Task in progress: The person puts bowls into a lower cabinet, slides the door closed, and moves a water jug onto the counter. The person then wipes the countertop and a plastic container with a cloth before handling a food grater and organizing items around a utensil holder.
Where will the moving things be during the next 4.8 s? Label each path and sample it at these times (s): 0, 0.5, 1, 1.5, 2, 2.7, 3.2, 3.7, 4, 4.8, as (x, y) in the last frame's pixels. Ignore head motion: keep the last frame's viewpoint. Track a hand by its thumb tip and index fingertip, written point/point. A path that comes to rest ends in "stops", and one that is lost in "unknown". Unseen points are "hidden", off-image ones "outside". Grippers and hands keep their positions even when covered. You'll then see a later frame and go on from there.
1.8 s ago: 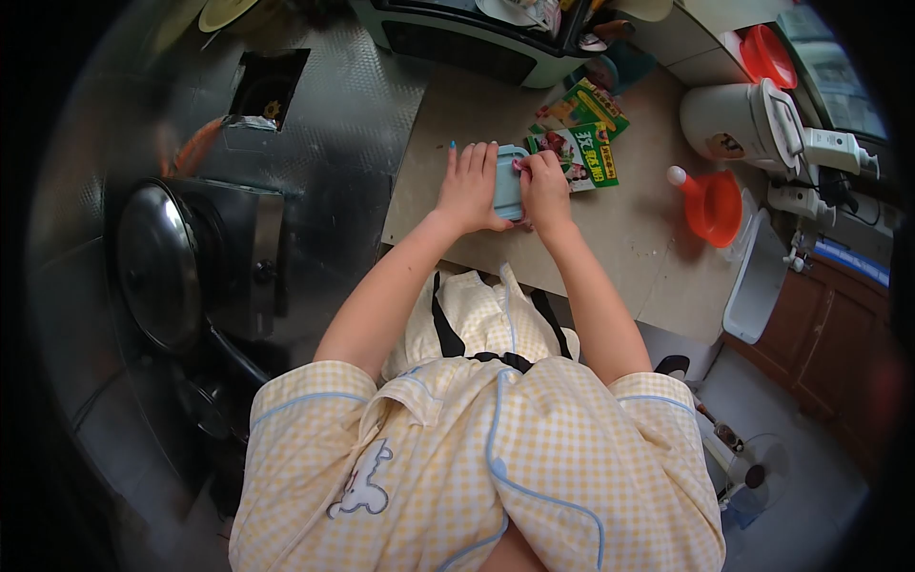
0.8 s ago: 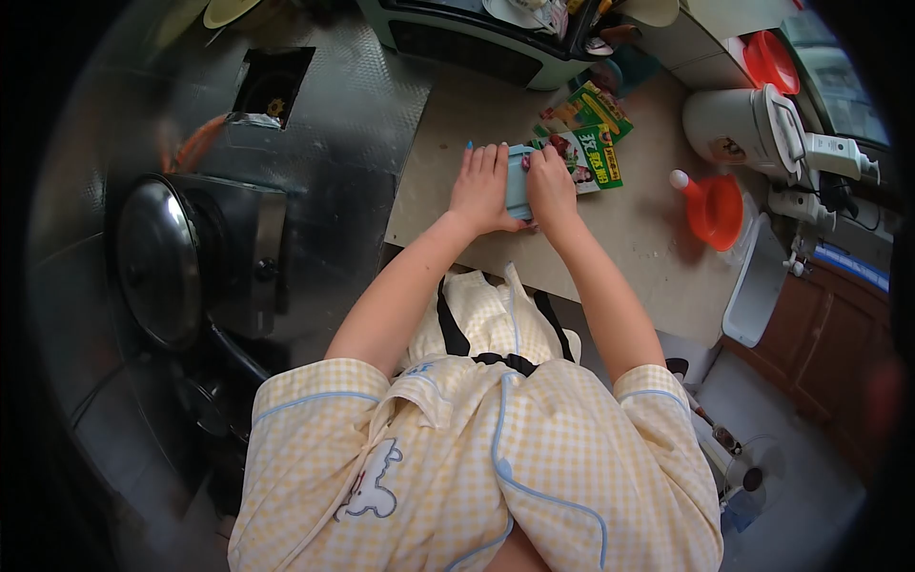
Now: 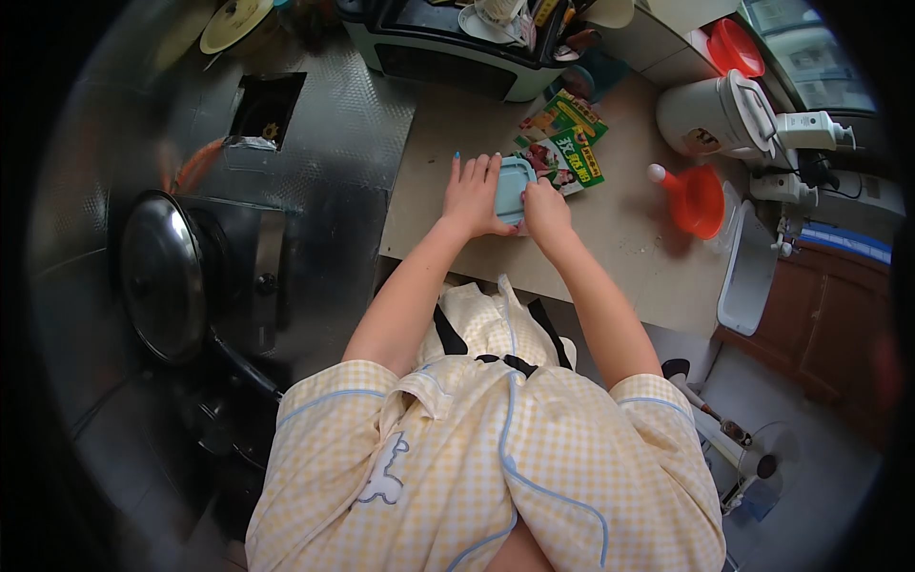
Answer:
light blue lidded plastic container: (506, 190) (484, 205) (485, 202) (483, 205) (487, 198) (487, 197) (473, 199) (415, 189) (411, 203) (411, 203)
pink and white cloth: (523, 226) (531, 230) (513, 215) (502, 195) (512, 207) (519, 221) (522, 233) (524, 239) stops
white and yellow pouch: (500, 14) (500, 14) (500, 14) (500, 14) (500, 14) (500, 14) (500, 14) (500, 14) (500, 14) (450, 74)
left hand: (510, 227)/(494, 156) (453, 245)/(489, 169) (491, 242)/(474, 171) (489, 241)/(474, 174) (489, 235)/(472, 169) (499, 228)/(469, 166) (482, 237)/(456, 171) (440, 218)/(400, 167) (516, 39)/(474, 26) (437, 82)/(433, 87)
right hand: (531, 197)/(532, 194) (557, 221)/(554, 211) (511, 219)/(515, 205) (500, 191)/(503, 186) (511, 207)/(511, 203) (511, 209)/(515, 201) (549, 219)/(558, 208) (540, 219)/(541, 211) (543, 206)/(544, 197) (497, 171)/(522, 120)

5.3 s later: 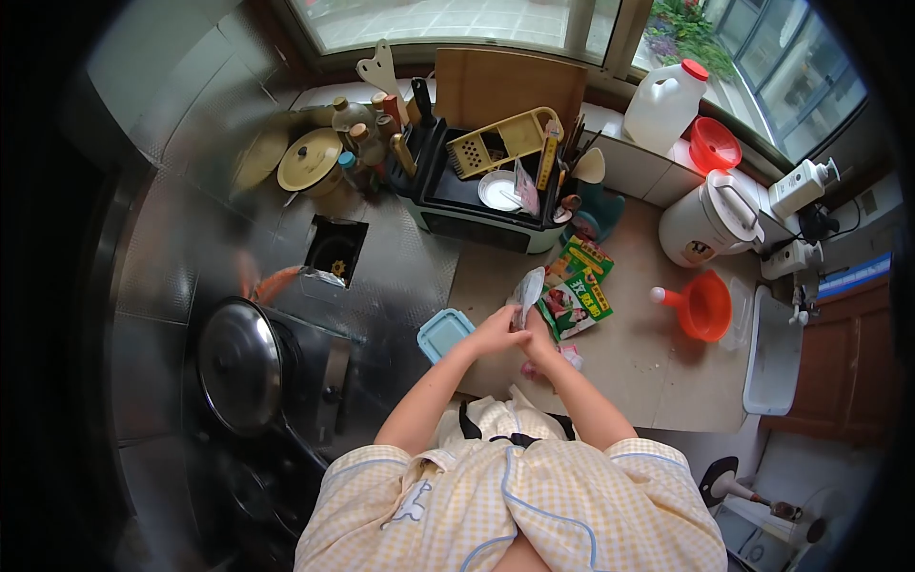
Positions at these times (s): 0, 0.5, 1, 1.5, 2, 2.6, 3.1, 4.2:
yellow plastic grater: (502, 142) (510, 150) (512, 141) (545, 160) (535, 192) (504, 211) (501, 229) (511, 236)
small yellow grater blade insert: hidden hidden hidden hidden hidden (494, 215) (506, 255) (511, 272)
left hand: (527, 332)/(521, 309) (474, 169)/(463, 139) (477, 166)/(456, 122) (491, 172)/(478, 141) (502, 168)/(479, 150) (492, 232)/(489, 202) (500, 259)/(480, 227) (512, 277)/(490, 247)
right hand: (512, 319)/(514, 308) (535, 250)/(525, 236) (495, 194)/(490, 180) (522, 162)/(521, 165) (534, 196)/(533, 194) (531, 217)/(522, 213) (528, 254)/(525, 250) (544, 269)/(539, 275)

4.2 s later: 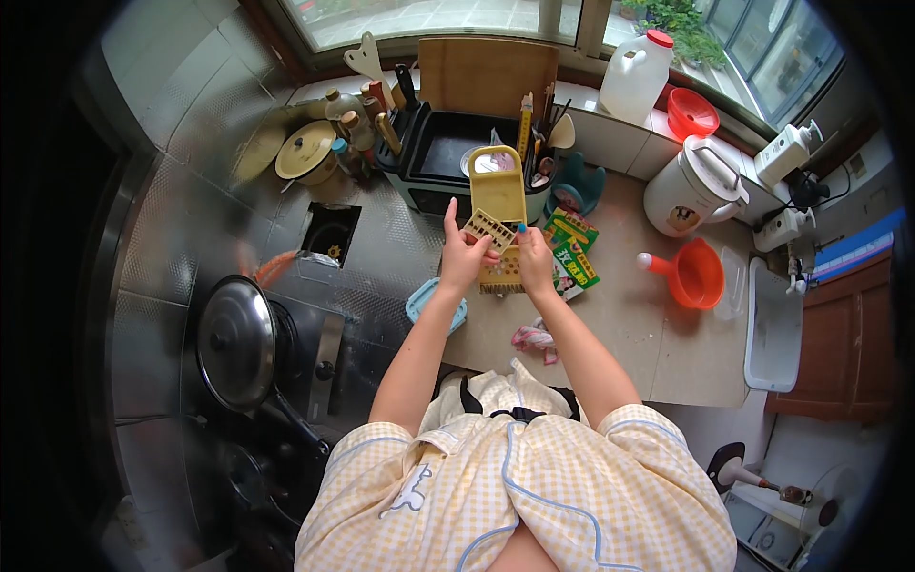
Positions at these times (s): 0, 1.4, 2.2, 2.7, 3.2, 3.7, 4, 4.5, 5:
yellow plastic grater: (499, 214) (501, 227) (531, 219) (522, 240) (495, 234) (499, 231) (498, 233) (489, 235) (491, 241)
small yellow grater blade insert: (489, 230) (501, 242) (514, 249) (523, 254) (542, 244) (505, 250) (505, 250) (493, 251) (494, 253)
left hand: (489, 235)/(468, 209) (492, 244)/(494, 240) (531, 250)/(526, 237) (501, 227)/(509, 232) (476, 222)/(484, 226) (481, 226)/(488, 227) (483, 230)/(489, 230) (467, 228)/(475, 229) (469, 229)/(477, 231)
right hand: (521, 227)/(518, 236) (520, 234)/(523, 244) (535, 240)/(531, 215) (562, 231)/(516, 234) (569, 227)/(559, 230) (521, 234)/(531, 235) (520, 242)/(530, 236) (511, 261)/(500, 242) (519, 262)/(508, 246)

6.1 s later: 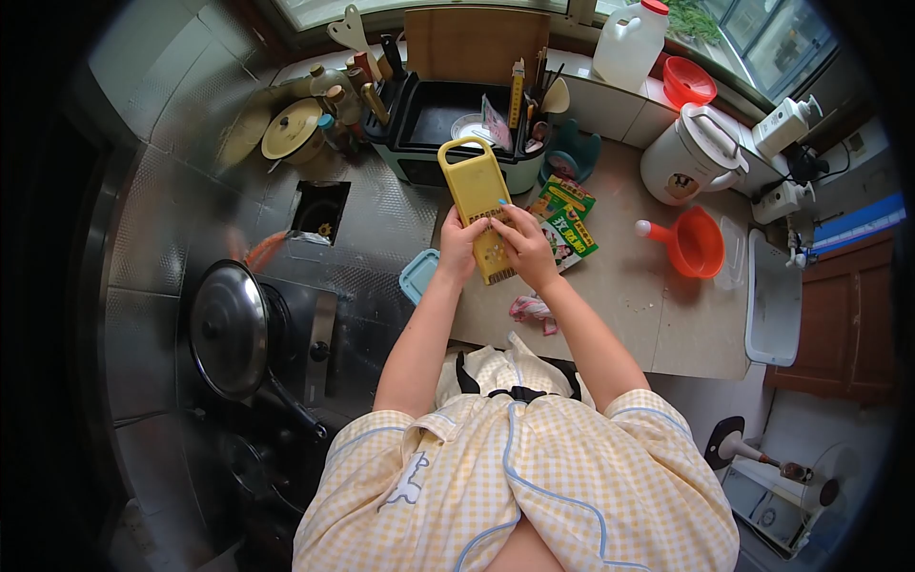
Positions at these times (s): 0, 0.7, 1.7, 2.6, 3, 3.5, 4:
yellow plastic grater: (482, 207) (461, 171) (459, 74) (470, 65) (475, 73) (481, 79) (482, 78)
small yellow grater blade insert: (485, 219) (467, 187) hidden hidden hidden hidden hidden
left hand: (483, 216)/(478, 202) (460, 191)/(456, 178) (447, 85)/(456, 73) (449, 66)/(449, 60) (455, 71)/(455, 61) (458, 71)/(466, 70) (460, 75)/(464, 73)
right hand: (508, 236)/(499, 217) (488, 182)/(482, 173) (469, 74)/(466, 71) (504, 85)/(521, 67) (516, 109)/(520, 103) (511, 122)/(514, 117) (502, 123)/(515, 115)

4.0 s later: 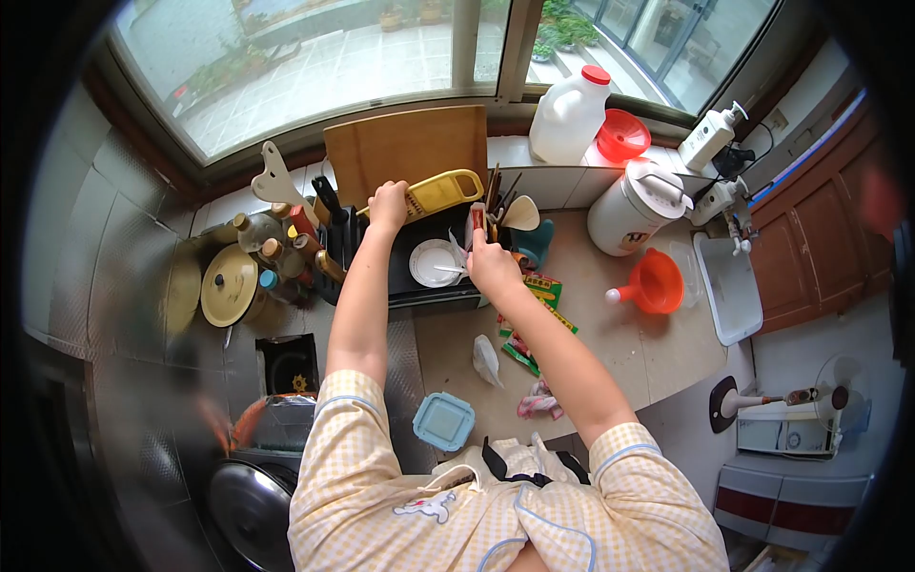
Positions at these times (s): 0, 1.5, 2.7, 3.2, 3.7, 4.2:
yellow plastic grater: (426, 196) (427, 218) (422, 201) (426, 199) (426, 198) (439, 189)
left hand: (402, 198)/(405, 193) (404, 213)/(406, 200) (405, 201)/(411, 183) (423, 226)/(421, 175) (417, 225)/(422, 179) (437, 227)/(437, 173)
right hand: (472, 256)/(482, 243) (489, 304)/(484, 288) (453, 302)/(447, 292) (454, 308)/(449, 297) (462, 314)/(457, 300) (472, 317)/(467, 304)

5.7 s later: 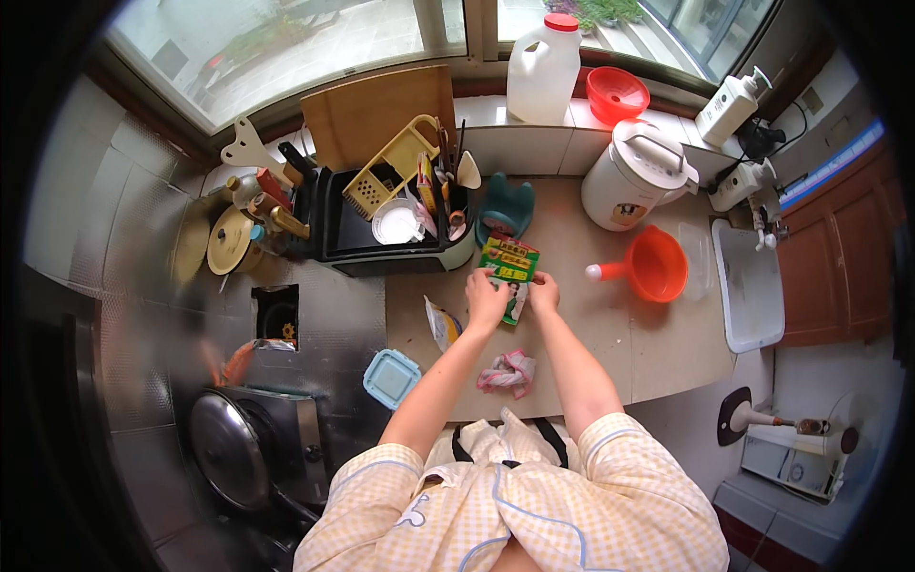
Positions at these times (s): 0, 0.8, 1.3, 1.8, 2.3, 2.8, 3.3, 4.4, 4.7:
green and yellow seasoning packets: (506, 276) (505, 286) (506, 300) (510, 267) (490, 247) (459, 266) (415, 235) (398, 188) (399, 187)
small white bowl: (397, 223) (397, 223) (397, 223) (397, 223) (396, 222) (379, 217) (358, 224) (358, 224) (366, 226)
left hand: (503, 284)/(489, 271) (497, 292)/(472, 269) (500, 304)/(490, 286) (486, 269)/(471, 245) (408, 237)/(387, 215) (404, 232)/(407, 210) (399, 219)/(402, 206) (391, 241)/(399, 240) (336, 220)/(338, 220)
right hand: (528, 282)/(531, 275) (524, 293)/(522, 277) (523, 308)/(523, 297) (516, 284)/(516, 277) (491, 271)/(501, 257) (465, 291)/(475, 276) (423, 259)/(427, 249) (418, 205)/(425, 193) (418, 206)/(426, 190)

